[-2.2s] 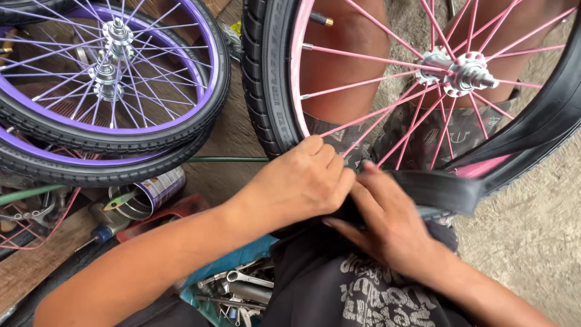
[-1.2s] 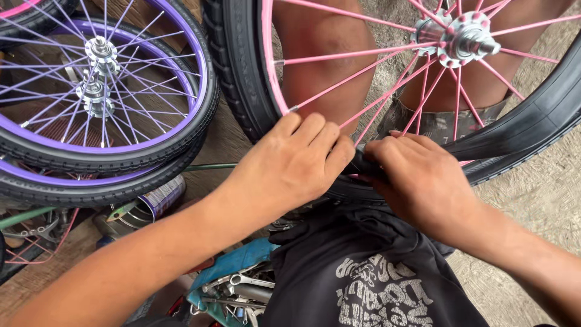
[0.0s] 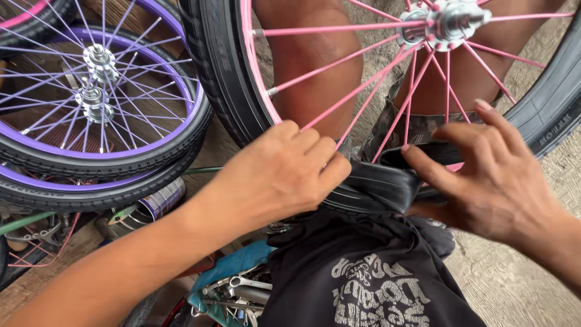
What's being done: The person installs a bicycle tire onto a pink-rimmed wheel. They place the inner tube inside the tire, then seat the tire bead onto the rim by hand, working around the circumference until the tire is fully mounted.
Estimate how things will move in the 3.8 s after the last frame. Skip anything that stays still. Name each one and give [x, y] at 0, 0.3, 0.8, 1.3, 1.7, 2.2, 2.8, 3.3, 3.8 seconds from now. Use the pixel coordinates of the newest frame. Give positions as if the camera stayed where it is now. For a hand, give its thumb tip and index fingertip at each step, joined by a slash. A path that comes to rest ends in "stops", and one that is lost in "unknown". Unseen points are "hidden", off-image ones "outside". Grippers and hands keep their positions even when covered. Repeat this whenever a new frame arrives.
pink-rimmed bicycle wheel with black tire: [436, 32] [444, 21] [437, 6] [445, 20] [420, 55] [447, 26] [437, 41] [448, 42] [445, 18]
black rubber inner tube: [399, 177] [421, 165] [525, 178] outside outside outside outside outside outside
left hand: [314, 186]/[319, 167] [303, 228]/[333, 145] [309, 227]/[336, 140] [359, 208]/[380, 165] [346, 189]/[346, 184] [382, 206]/[403, 196] [363, 189]/[361, 181] [362, 206]/[368, 196] [369, 192]/[367, 191]
right hand: [415, 208]/[412, 150] [456, 197]/[458, 154] [530, 165]/[529, 139] [467, 196]/[452, 163] [405, 204]/[404, 187] [439, 165]/[422, 145] [384, 225]/[387, 178] [378, 239]/[388, 195] [387, 221]/[400, 166]

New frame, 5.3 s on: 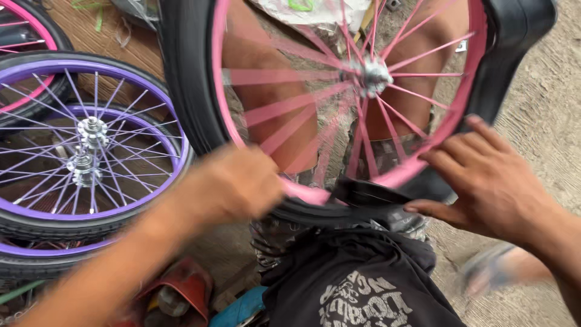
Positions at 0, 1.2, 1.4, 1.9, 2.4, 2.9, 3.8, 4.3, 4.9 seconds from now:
pink-rimmed bicycle wheel with black tire: [365, 77] [375, 61] [373, 65] [378, 61] [379, 63] [375, 60] [376, 78] [382, 83] [388, 81]
black rubber inner tube: [508, 50] [512, 65] [512, 69] [519, 78] [515, 77] [499, 75] [513, 111] [497, 103] [512, 103]
left hand: [266, 181]/[260, 183] [359, 193]/[370, 171] [348, 188]/[345, 183] [349, 196]/[362, 182] [356, 204]/[361, 180] [332, 168]/[345, 143] [344, 210]/[341, 209] [344, 204]/[338, 201] [358, 221]/[357, 213]
right hand: [409, 213]/[416, 157] [406, 183]/[397, 159] [396, 190]/[383, 168] [390, 197]/[385, 180] [379, 214]/[382, 181] [416, 176]/[399, 157] [378, 215]/[374, 201] [365, 227]/[362, 196] [382, 248]/[384, 217]

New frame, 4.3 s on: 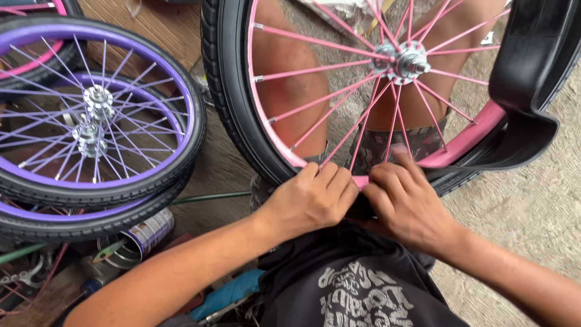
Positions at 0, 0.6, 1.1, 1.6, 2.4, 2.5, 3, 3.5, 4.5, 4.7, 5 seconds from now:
pink-rimmed bicycle wheel with black tire: [399, 63] [407, 61] [405, 58] [403, 66] [394, 56] [393, 55] [395, 58] [392, 84] [387, 92] [383, 94] [391, 86]
black rubber inner tube: [527, 91] [544, 90] [531, 94] [504, 95] [498, 88] [499, 91] [510, 84] [507, 103] [491, 119] [489, 109] [495, 114]
left hand: [347, 191]/[340, 187] [360, 209]/[360, 200] [334, 192]/[328, 190] [324, 190]/[314, 192] [346, 232]/[344, 155] [361, 225]/[362, 165] [360, 187]/[365, 170] [364, 200]/[363, 192] [349, 205]/[353, 194] [343, 206]/[339, 208] [356, 207]/[352, 209]
right hand: [367, 218]/[367, 185] [383, 240]/[388, 208] [389, 224]/[382, 182] [360, 222]/[369, 189] [377, 193]/[385, 180] [395, 195]/[385, 174] [426, 174]/[414, 158] [397, 202]/[390, 178] [381, 220]/[382, 196] [378, 210]/[376, 195] [379, 216]/[374, 199]

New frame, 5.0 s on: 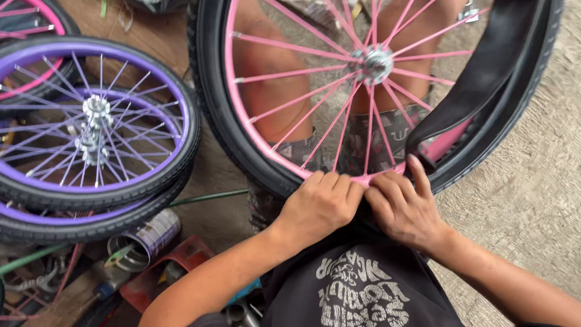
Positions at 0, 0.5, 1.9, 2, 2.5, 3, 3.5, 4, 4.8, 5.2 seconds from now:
pink-rimmed bicycle wheel with black tire: [370, 65] [372, 67] [381, 75] [380, 73] [359, 39] [378, 54] [396, 83] [389, 85] [387, 86] [384, 73]
black rubber inner tube: [477, 82] [481, 87] [483, 96] [484, 98] [462, 109] [469, 118] [480, 157] [464, 163] [460, 158] [458, 149]
left hand: [346, 191]/[342, 193] [330, 190]/[326, 191] [308, 198]/[310, 187] [304, 198]/[308, 187] [227, 130]/[236, 124] [336, 186]/[340, 158] [345, 205]/[347, 192] [340, 207]/[343, 201] [335, 203]/[334, 199] [283, 168]/[284, 162]
right hand: [370, 198]/[363, 182] [358, 215]/[361, 193] [352, 238]/[349, 205] [345, 235]/[344, 202] [386, 197]/[372, 153] [369, 185]/[370, 168] [364, 189]/[378, 181] [360, 230]/[367, 196] [354, 223]/[358, 200] [335, 228]/[335, 187]

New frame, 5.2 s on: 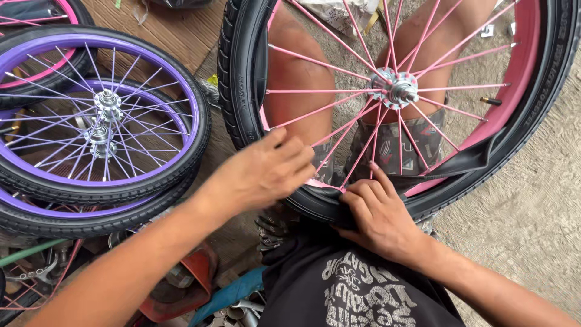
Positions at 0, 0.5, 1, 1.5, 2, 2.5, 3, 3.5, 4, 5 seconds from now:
pink-rimmed bicycle wheel with black tire: [393, 88] [392, 89] [394, 99] [390, 101] [384, 95] [396, 91] [413, 83] [408, 69] [401, 81] [387, 71]
black rubber inner tube: [458, 163] [445, 162] [466, 152] [450, 165] [442, 163] [448, 162] [465, 162] [454, 138] [433, 157] [381, 170]
left hand: [292, 172]/[293, 166] [284, 165]/[277, 164] [321, 203]/[315, 201] [273, 160]/[281, 149] [265, 157]/[267, 148] [284, 181]/[275, 167] [290, 175]/[281, 152] [291, 146]/[272, 134] [292, 171]/[283, 167] [348, 212]/[369, 147]
right hand: [337, 232]/[340, 192] [340, 232]/[333, 197] [362, 243]/[360, 213] [311, 232]/[315, 192] [308, 228]/[308, 184] [314, 246]/[323, 195] [322, 253]/[328, 195] [309, 232]/[322, 179] [292, 234]/[302, 183] [392, 178]/[400, 169]

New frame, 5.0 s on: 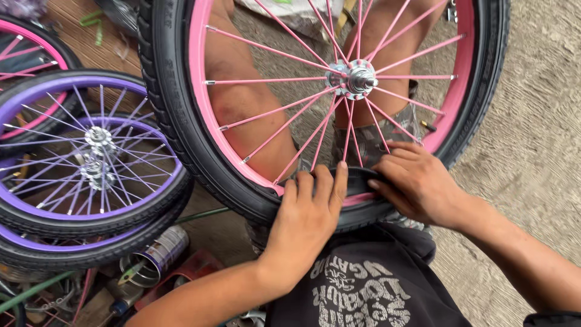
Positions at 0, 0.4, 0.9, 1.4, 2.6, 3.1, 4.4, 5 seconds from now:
pink-rimmed bicycle wheel with black tire: [350, 79] [353, 92] [353, 88] [355, 89] [355, 84] stops
black rubber inner tube: [359, 177] [354, 197] [358, 216] [277, 200] [262, 183] [320, 215] hidden hidden
left hand: [332, 223]/[340, 158] [324, 225]/[322, 210] [331, 240]/[336, 209] [351, 225]/[343, 224] [334, 229]/[334, 221] [281, 210]/[282, 201] [307, 223]/[300, 210] [313, 225]/[311, 213]
right hand: [373, 184]/[379, 173] [360, 201]/[366, 179] [369, 236]/[371, 204] [376, 242]/[392, 218] [399, 221]/[403, 191] [402, 222]/[404, 201] [360, 248]/[359, 215] [338, 255]/[338, 213]

